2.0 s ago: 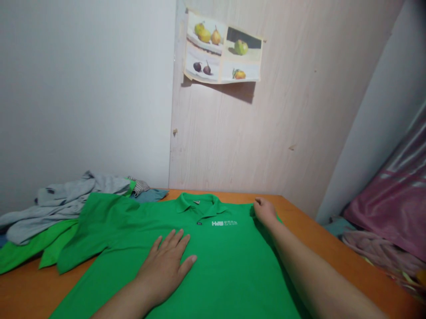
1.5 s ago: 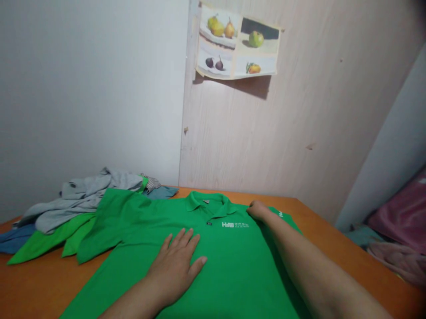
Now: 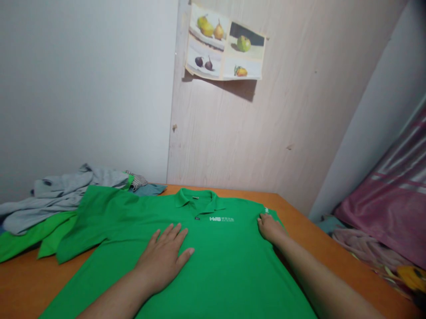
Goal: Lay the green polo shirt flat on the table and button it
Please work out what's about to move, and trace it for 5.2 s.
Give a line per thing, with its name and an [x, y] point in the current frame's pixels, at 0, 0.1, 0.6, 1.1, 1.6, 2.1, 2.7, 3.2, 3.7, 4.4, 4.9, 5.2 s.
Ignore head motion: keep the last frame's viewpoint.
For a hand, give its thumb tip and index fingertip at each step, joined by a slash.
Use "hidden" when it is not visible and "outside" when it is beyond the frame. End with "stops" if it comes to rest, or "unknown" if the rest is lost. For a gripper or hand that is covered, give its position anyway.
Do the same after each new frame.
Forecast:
green polo shirt: [191, 257] [191, 258] [194, 263] [190, 268] [191, 265] [193, 260] [193, 258] [192, 249] [193, 249] [195, 250] [194, 251] [192, 251]
right hand: [259, 219]/[260, 218] [261, 220]/[262, 218] [249, 227]/[250, 220] [227, 236]/[229, 223] [208, 224]/[208, 220] [203, 215]/[201, 208] [202, 213]/[202, 209] [204, 213]/[202, 209] [204, 212]/[201, 205] [200, 215]/[197, 208] [194, 215]/[196, 208] unknown

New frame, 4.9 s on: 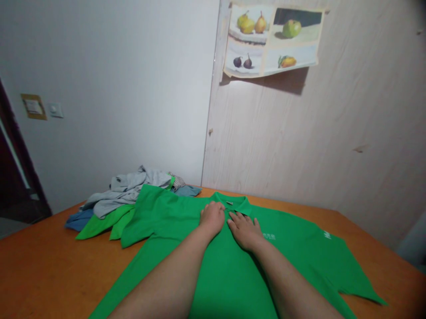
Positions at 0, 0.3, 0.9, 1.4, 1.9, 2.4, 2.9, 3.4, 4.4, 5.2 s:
left hand: [219, 210]/[223, 210] [215, 209]/[215, 204] [228, 216]/[231, 213] [228, 220]/[235, 215] [233, 221]/[233, 215] [223, 216]/[226, 212] [227, 219]/[229, 216] [227, 219]/[231, 213] [235, 221]/[233, 214] unknown

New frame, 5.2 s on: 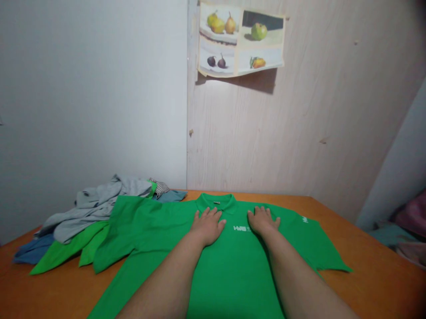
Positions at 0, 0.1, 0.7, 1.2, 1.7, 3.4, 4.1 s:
right hand: [250, 210]/[256, 207] [249, 210]/[256, 207] [229, 217]/[231, 209] [234, 206]/[235, 200] [229, 202]/[232, 196] [237, 194]/[237, 195] [222, 206]/[225, 200]

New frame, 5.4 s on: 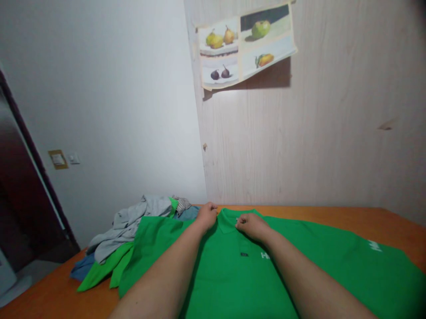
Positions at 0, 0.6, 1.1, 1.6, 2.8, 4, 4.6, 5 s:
green polo shirt: [241, 272] [243, 271] [244, 273] [243, 273] [245, 273] [248, 277] [250, 281] [250, 283]
left hand: [217, 211]/[219, 211] [221, 212]/[226, 211] [228, 212]/[227, 209] unknown
right hand: [237, 227]/[240, 229] [237, 227]/[241, 230] [239, 228]/[242, 230] [239, 228]/[242, 230] [238, 223]/[243, 229] [244, 226]/[245, 227] [247, 231]/[244, 227] [244, 228]/[242, 223]

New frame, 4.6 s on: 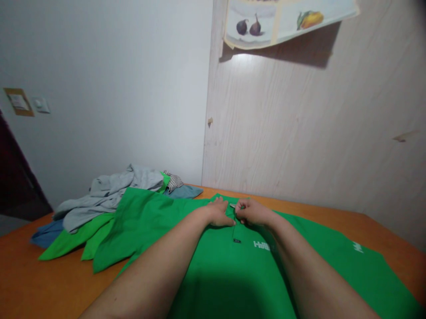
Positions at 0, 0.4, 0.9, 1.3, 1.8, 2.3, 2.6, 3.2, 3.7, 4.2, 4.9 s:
left hand: [234, 226]/[229, 204] [235, 227]/[229, 205] [236, 228]/[229, 204] [236, 216]/[229, 203] [234, 217]/[229, 204] [234, 216]/[229, 205] [234, 217]/[229, 204] [223, 214]/[228, 206] [225, 217]/[227, 214] [229, 209]/[228, 212] [229, 213]/[225, 217]

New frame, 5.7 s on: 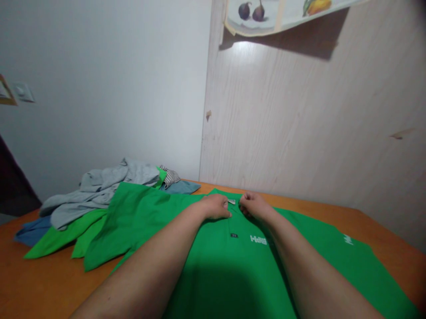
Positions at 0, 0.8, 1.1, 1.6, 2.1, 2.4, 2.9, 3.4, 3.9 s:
left hand: [231, 218]/[225, 212] [221, 207]/[221, 209] [225, 214]/[223, 212] [229, 221]/[232, 219] [234, 242]/[235, 240] [244, 270]/[241, 240] [250, 278]/[242, 241] [251, 277]/[241, 242] unknown
right hand: [241, 204]/[242, 204] [233, 212]/[236, 210] [233, 211]/[235, 210] [231, 211]/[235, 210] [230, 212]/[235, 210] [230, 212]/[235, 210] [234, 204]/[240, 191] [229, 221]/[239, 194] [227, 211]/[239, 196]

